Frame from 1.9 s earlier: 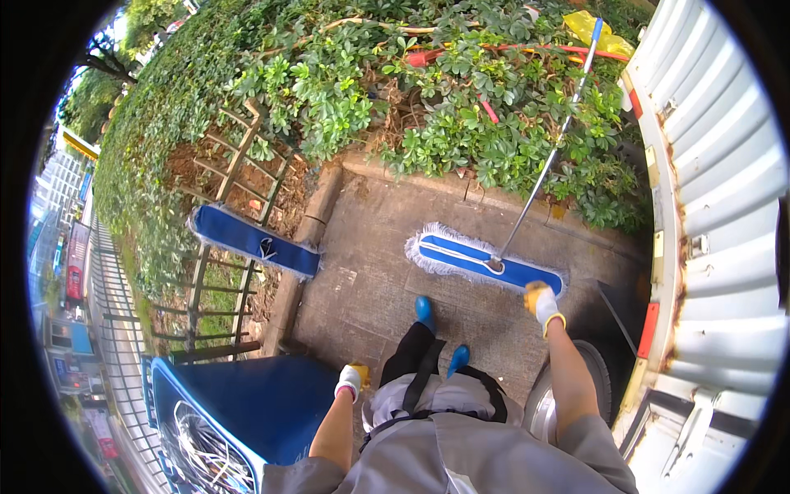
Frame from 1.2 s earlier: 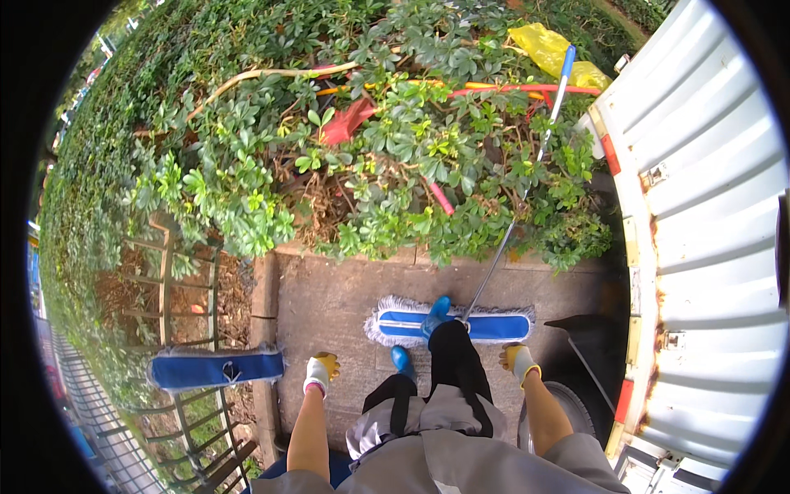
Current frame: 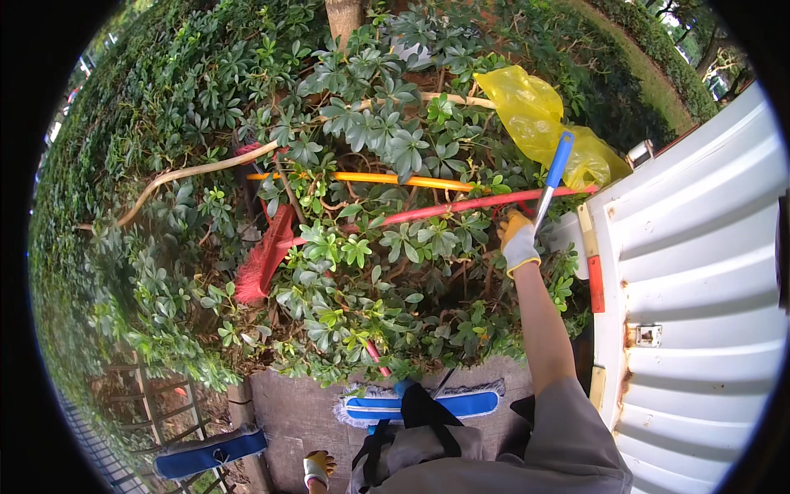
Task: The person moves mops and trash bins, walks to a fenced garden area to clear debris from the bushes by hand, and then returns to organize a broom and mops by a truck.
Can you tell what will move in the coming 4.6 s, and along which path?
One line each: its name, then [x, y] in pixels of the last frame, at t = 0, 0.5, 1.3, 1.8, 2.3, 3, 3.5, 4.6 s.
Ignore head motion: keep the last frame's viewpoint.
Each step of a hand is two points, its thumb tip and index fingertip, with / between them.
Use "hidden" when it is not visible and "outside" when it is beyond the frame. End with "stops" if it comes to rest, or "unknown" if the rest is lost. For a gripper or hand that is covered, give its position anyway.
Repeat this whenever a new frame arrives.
red broom: [422, 214] [399, 220] [266, 233] [229, 433] outside [328, 451] [374, 432] [251, 431]
left hand: [326, 452]/[326, 454] [325, 453]/[329, 455] [325, 455]/[329, 456] [311, 472]/[316, 472] outside outside [279, 482]/[283, 468] outside
right hand: [508, 218]/[508, 214] [550, 185]/[540, 184] outside unknown

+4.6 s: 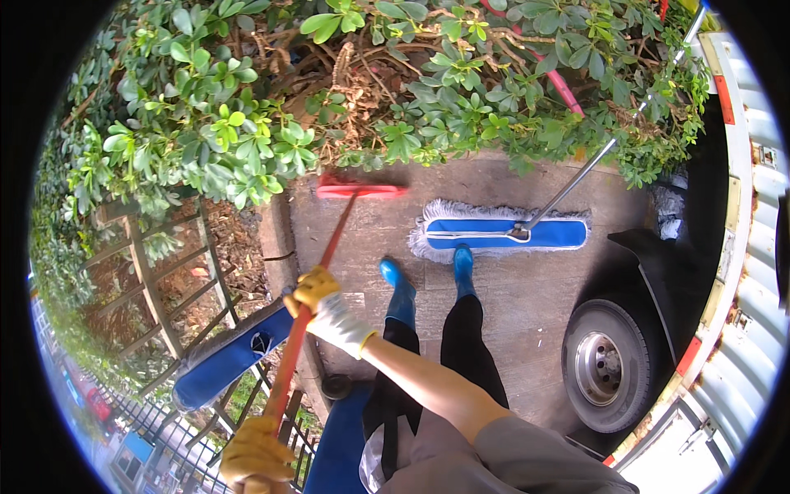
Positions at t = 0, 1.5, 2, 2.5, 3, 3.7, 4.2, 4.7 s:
red broom: [325, 262] [218, 337] [226, 381] [281, 418] [297, 424] [372, 460] [352, 493] [325, 461]
left hand: [266, 487]/[296, 477] [217, 435]/[238, 435] outside/[265, 487] outside outside/[340, 493] outside outside outside
right hand: [290, 299]/[304, 303] [259, 306]/[264, 307] [277, 350]/[281, 349] [320, 404]/[325, 403] [324, 382]/[326, 384] [386, 410]/[388, 411] [369, 459]/[370, 459] [349, 432]/[352, 432]

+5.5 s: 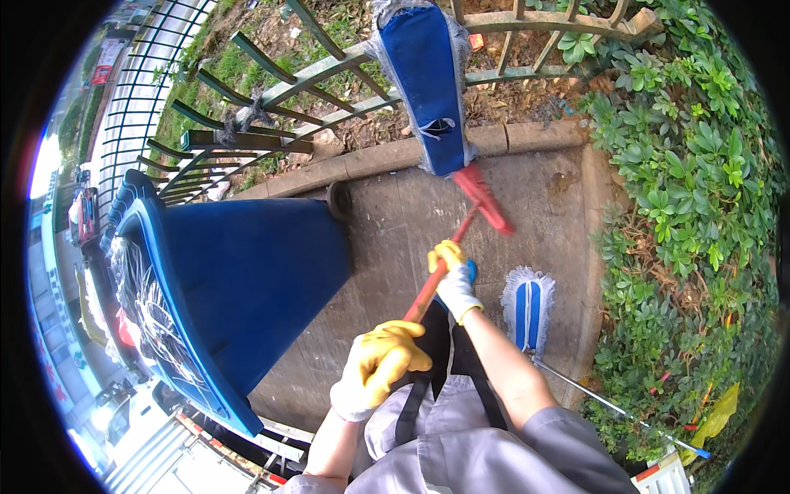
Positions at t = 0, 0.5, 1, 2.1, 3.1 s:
red broom: [444, 259] [331, 268] [313, 167] [468, 299] hidden
left hand: [405, 356]/[402, 375] [213, 324]/[241, 330] [260, 139]/[257, 154] [539, 286]/[535, 276] [664, 434]/[662, 427]
right hand: [440, 252]/[446, 248] [338, 274]/[340, 256] [531, 369]/[536, 366] [546, 402]/[543, 398] [638, 445]/[638, 443]

